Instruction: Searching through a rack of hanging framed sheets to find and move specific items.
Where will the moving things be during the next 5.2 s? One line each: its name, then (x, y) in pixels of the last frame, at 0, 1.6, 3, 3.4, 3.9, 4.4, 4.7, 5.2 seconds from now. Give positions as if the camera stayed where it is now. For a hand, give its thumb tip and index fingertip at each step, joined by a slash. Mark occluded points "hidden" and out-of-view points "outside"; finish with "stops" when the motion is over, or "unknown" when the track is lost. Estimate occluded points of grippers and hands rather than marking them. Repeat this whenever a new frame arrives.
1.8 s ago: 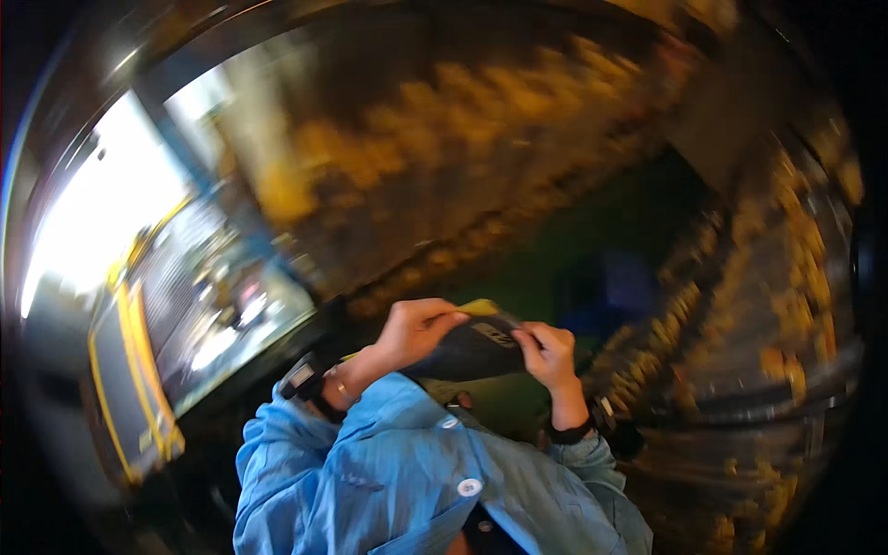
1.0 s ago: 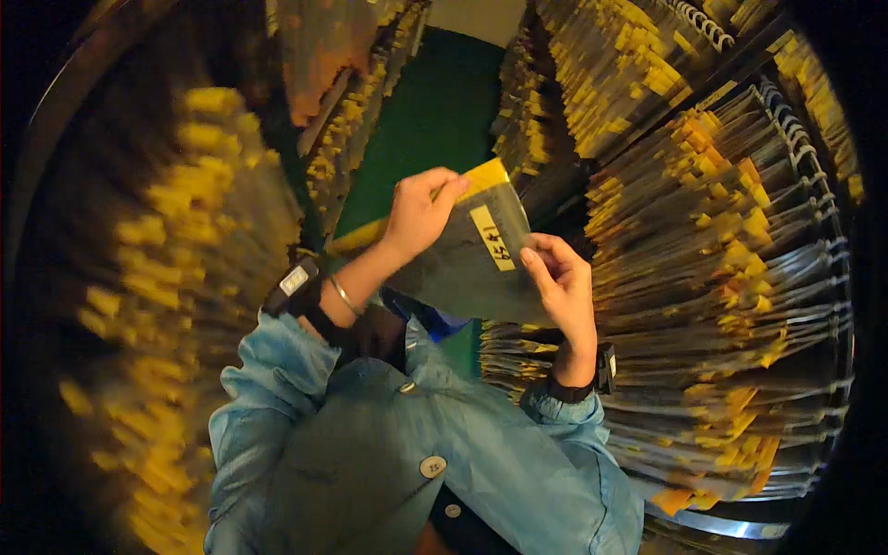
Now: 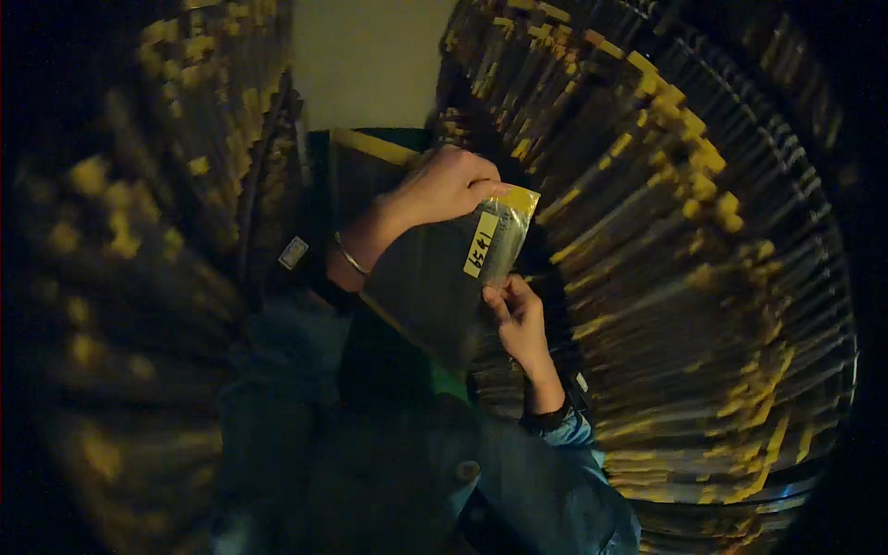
yellow-edged film sleeve with number label: (430, 264) (490, 25) (501, 29) (497, 24) (492, 27) (488, 27) (491, 40) (488, 43)
left hand: (503, 190)/(493, 187) (527, 12)/(528, 5) (524, 21)/(531, 15) (527, 30)/(534, 17) (530, 27)/(535, 14) (522, 21)/(529, 11) (522, 21)/(528, 12) (522, 13)/(528, 3)
right hand: (486, 290)/(487, 288) (523, 24)/(525, 21) (540, 21)/(551, 24) (534, 14)/(552, 16) (537, 13)/(547, 18) (530, 18)/(538, 20) (538, 32)/(547, 35) (543, 34)/(554, 36)

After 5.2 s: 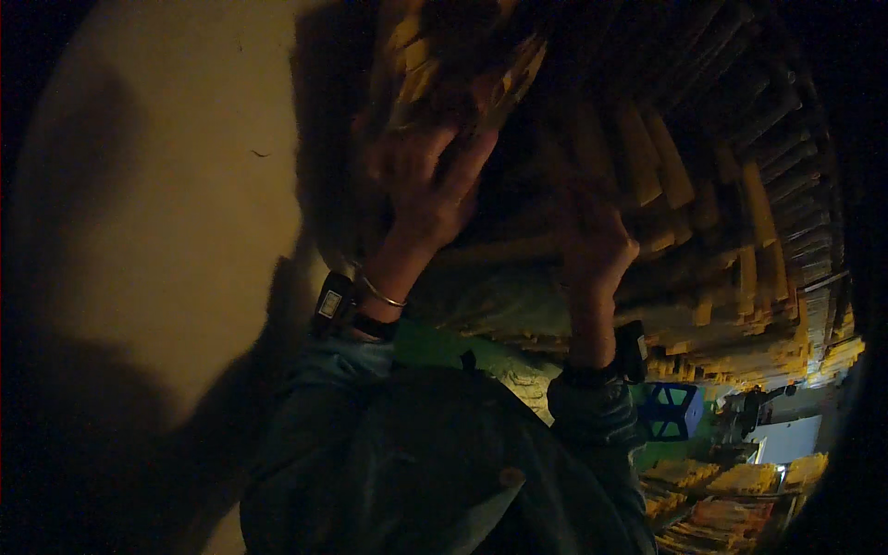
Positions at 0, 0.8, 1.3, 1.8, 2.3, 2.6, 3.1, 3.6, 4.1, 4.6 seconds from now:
left hand: (472, 157)/(492, 132) (471, 168)/(494, 138) (483, 167)/(501, 148) (472, 177)/(494, 159) (466, 163)/(484, 141) (467, 166)/(488, 143) (481, 175)/(506, 141) (479, 174)/(508, 140) (502, 193)/(513, 150) (472, 159)/(480, 125)
right hand: (561, 202)/(579, 191) (567, 207)/(578, 193) (565, 201)/(574, 183) (518, 187)/(546, 177) (550, 197)/(575, 183) (555, 192)/(575, 179) (547, 196)/(581, 165) (549, 201)/(559, 179) (532, 190)/(551, 178) (548, 196)/(564, 187)

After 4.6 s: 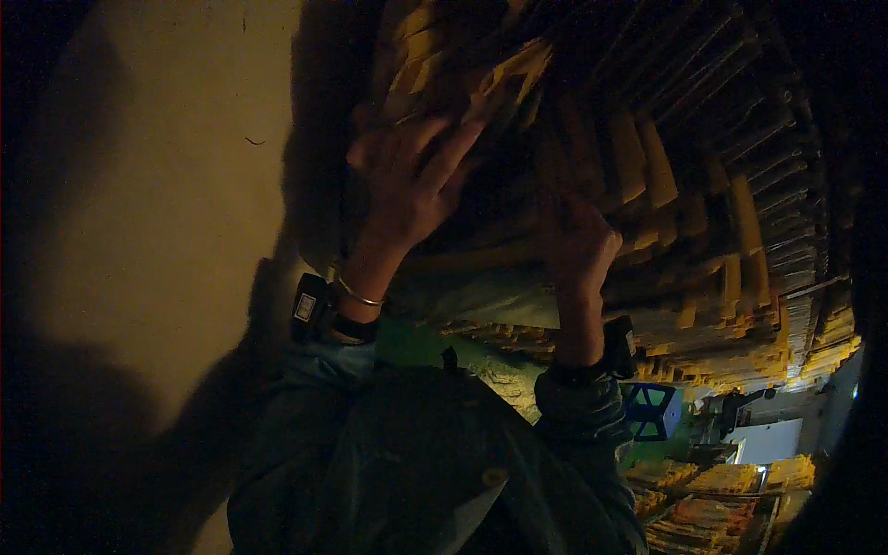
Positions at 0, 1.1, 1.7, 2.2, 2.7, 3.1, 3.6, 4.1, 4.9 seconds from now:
left hand: (468, 159)/(480, 126) (493, 183)/(500, 149) (456, 168)/(462, 159) (460, 168)/(467, 158) (470, 172)/(475, 162) (469, 174)/(470, 163) (472, 171)/(471, 167) (505, 201)/(477, 165) (469, 167)/(462, 163)

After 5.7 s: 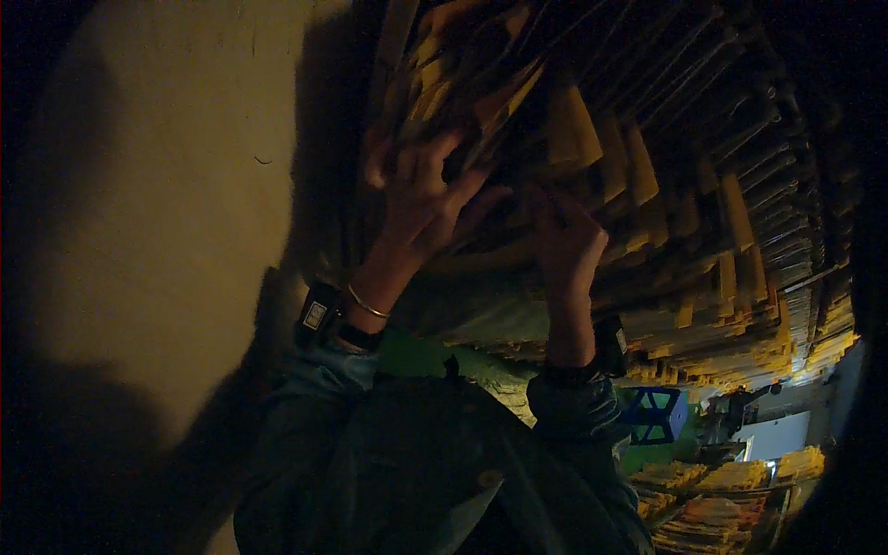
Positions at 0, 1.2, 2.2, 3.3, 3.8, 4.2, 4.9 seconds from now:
yellow-edged film sleeve with number label: (475, 298) (483, 297) (484, 297) (483, 315) (475, 296) (486, 310) (485, 308)
left hand: (497, 191)/(489, 168) (475, 159)/(498, 134) (510, 181)/(501, 139) (457, 157)/(470, 146) (489, 170)/(507, 159) (476, 172)/(481, 169) (463, 175)/(477, 146)
right hand: (533, 194)/(540, 185) (536, 189)/(565, 159) (524, 196)/(605, 148) (539, 217)/(535, 178) (540, 208)/(535, 182) (546, 206)/(545, 181) (539, 224)/(538, 192)

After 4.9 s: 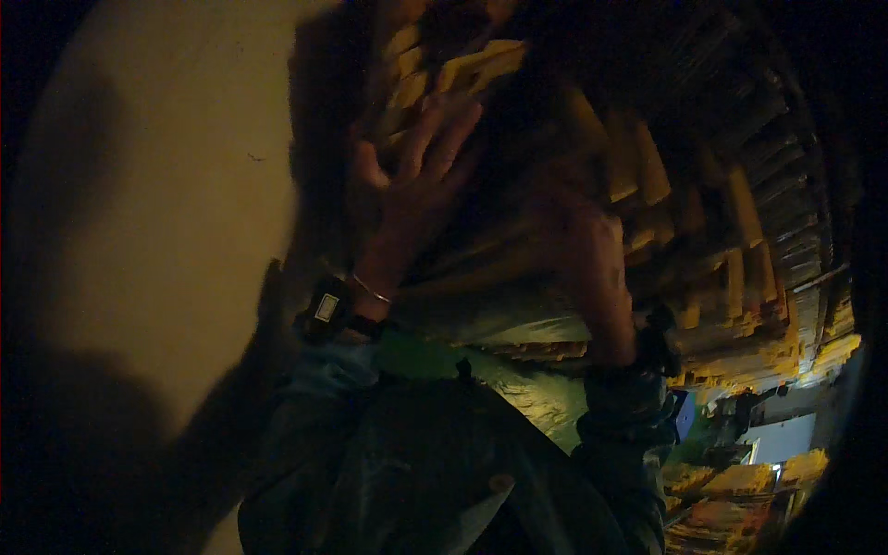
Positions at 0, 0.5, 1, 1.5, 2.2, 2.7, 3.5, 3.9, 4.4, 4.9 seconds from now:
yellow-edged film sleeve with number label: (488, 305) (492, 304) (486, 294) (490, 301) (481, 298) (476, 304) (461, 301) (436, 283) (427, 305) (608, 378)
left hand: (464, 169)/(478, 139) (484, 168)/(485, 148) (487, 173)/(488, 154) (483, 167)/(488, 153) (476, 171)/(472, 165) (449, 165)/(448, 162) (486, 195)/(503, 178) (411, 249)/(422, 227) (431, 240)/(440, 218) (449, 200)/(447, 166)
right hand: (543, 219)/(541, 186) (550, 209)/(558, 193) (545, 197)/(566, 145) (535, 195)/(535, 139) (536, 208)/(532, 167) (541, 199)/(537, 173) (509, 203)/(513, 172) (469, 181)/(491, 147) (514, 321)/(516, 294) (663, 379)/(684, 338)

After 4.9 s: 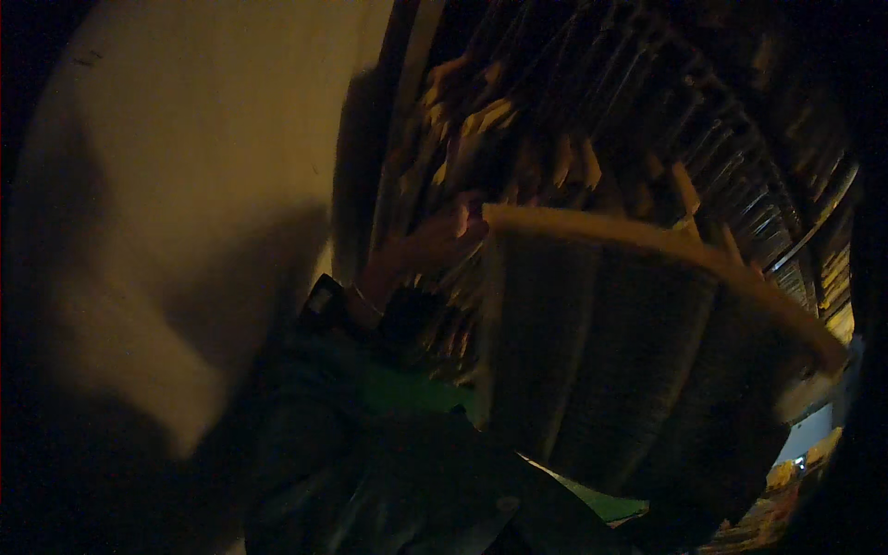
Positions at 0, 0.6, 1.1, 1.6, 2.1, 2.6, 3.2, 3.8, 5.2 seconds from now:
yellow-edged film sleeve with number label: (624, 354) (563, 276) (405, 184) (327, 176) (346, 182) hidden hidden hidden hidden
left hand: (489, 226)/(481, 204) (421, 219)/(427, 194) (326, 222)/(339, 210) (331, 241)/(341, 235) (319, 252)/(321, 247) (409, 341)/(411, 332) (620, 453)/(622, 452) (679, 490)/(677, 492) (751, 456)/(750, 457)
right hand: (669, 343)/(677, 310) (572, 284)/(610, 230) (374, 237)/(412, 189) (286, 261)/(314, 207) (321, 229)/(340, 201) (445, 430)/(453, 420) (574, 490)/(580, 488) (618, 527)/(614, 531) (719, 476)/(717, 479)

